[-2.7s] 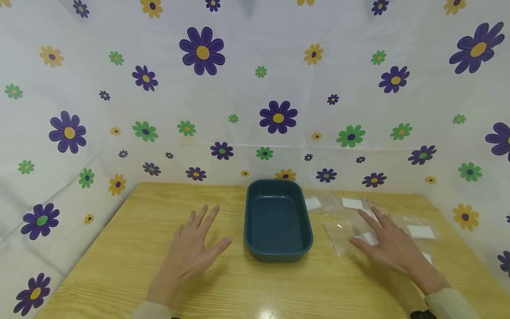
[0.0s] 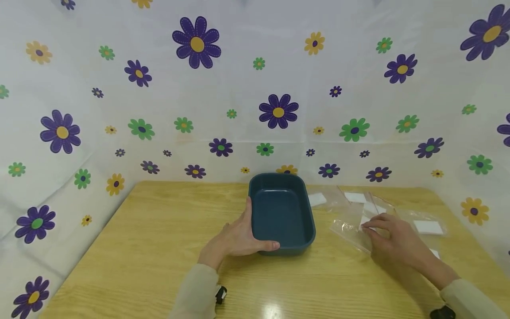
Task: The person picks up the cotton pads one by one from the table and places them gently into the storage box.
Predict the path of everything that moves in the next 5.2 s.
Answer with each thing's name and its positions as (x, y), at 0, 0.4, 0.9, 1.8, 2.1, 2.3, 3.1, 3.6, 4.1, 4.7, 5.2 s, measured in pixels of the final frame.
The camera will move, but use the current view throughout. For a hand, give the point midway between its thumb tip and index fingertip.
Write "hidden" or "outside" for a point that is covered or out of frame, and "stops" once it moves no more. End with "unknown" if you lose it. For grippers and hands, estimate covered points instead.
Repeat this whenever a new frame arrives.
cotton pad in clear zip bag: (356, 226) (346, 218) (323, 206) (287, 205) (279, 211) (276, 213) (275, 222) stops
right hand: (362, 229) (352, 216) (332, 202) (296, 203) (288, 208) (285, 210) (298, 199) (317, 191) (327, 184) (321, 195) (331, 201)

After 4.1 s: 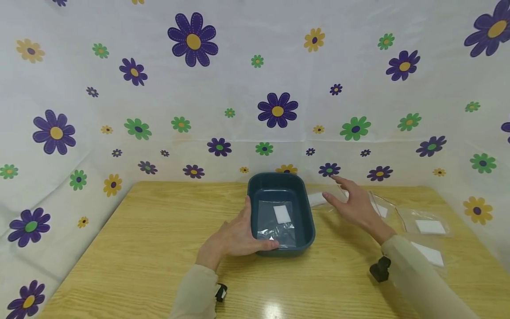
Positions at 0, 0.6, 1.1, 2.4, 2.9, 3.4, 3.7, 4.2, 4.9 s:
cotton pad in clear zip bag: (318, 198) (318, 200) (324, 202) (324, 196) (304, 197) (286, 205) (279, 212) (273, 217) (272, 225)
right hand: (327, 184) (321, 195) (332, 201) (335, 195) (316, 195) (297, 203) (289, 208) (282, 213) (279, 207)

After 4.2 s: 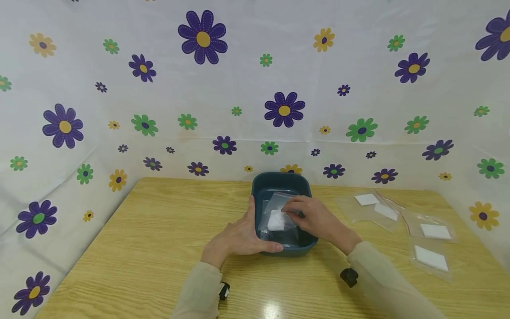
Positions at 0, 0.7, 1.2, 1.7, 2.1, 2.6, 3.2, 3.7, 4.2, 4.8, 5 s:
cotton pad in clear zip bag: (364, 201) (364, 201) (364, 201) (364, 201) (364, 201) (364, 201) (365, 204) (361, 207) (358, 211) (352, 204) (347, 202)
right hand: (286, 213) (284, 206) (297, 197) (317, 195) (337, 189) (354, 189) (358, 199) (359, 209) (359, 206) (355, 199) (350, 197)

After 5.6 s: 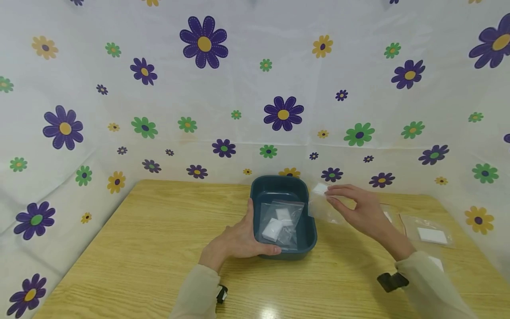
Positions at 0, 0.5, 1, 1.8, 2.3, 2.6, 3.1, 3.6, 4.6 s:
cotton pad in clear zip bag: (322, 201) (301, 200) (285, 207) (275, 215) stops
right hand: (327, 197) (308, 198) (292, 205) (282, 212) (293, 206) (304, 204) (323, 206) (346, 208) (369, 211)

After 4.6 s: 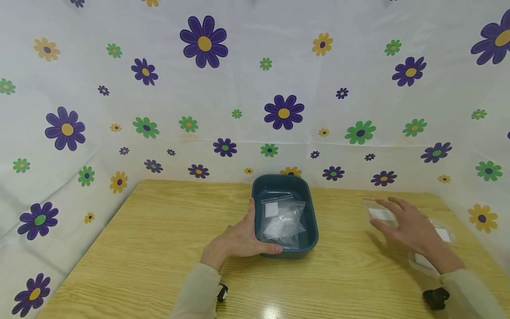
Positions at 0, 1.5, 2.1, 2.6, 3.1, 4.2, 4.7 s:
cotton pad in clear zip bag: (381, 214) (378, 216) (375, 214) (366, 209) (349, 204) (299, 202) (287, 208)
right hand: (370, 209) (378, 219) (377, 214) (367, 211) (352, 208) (304, 205) (292, 209)

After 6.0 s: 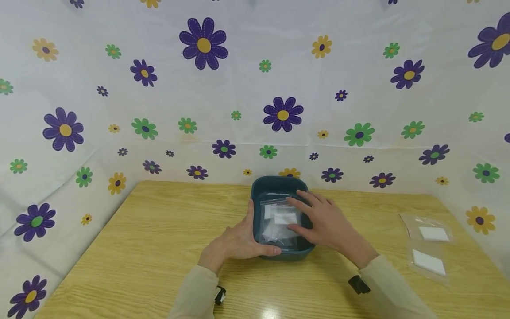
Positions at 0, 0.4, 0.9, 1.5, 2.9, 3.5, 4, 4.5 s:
cotton pad in clear zip bag: (429, 262) (429, 262) (429, 262) hidden (428, 254) (423, 253) (414, 249) (401, 239)
right hand: (289, 212) (308, 211) (342, 213) (387, 214) (418, 247) (416, 248) (409, 241) (397, 229)

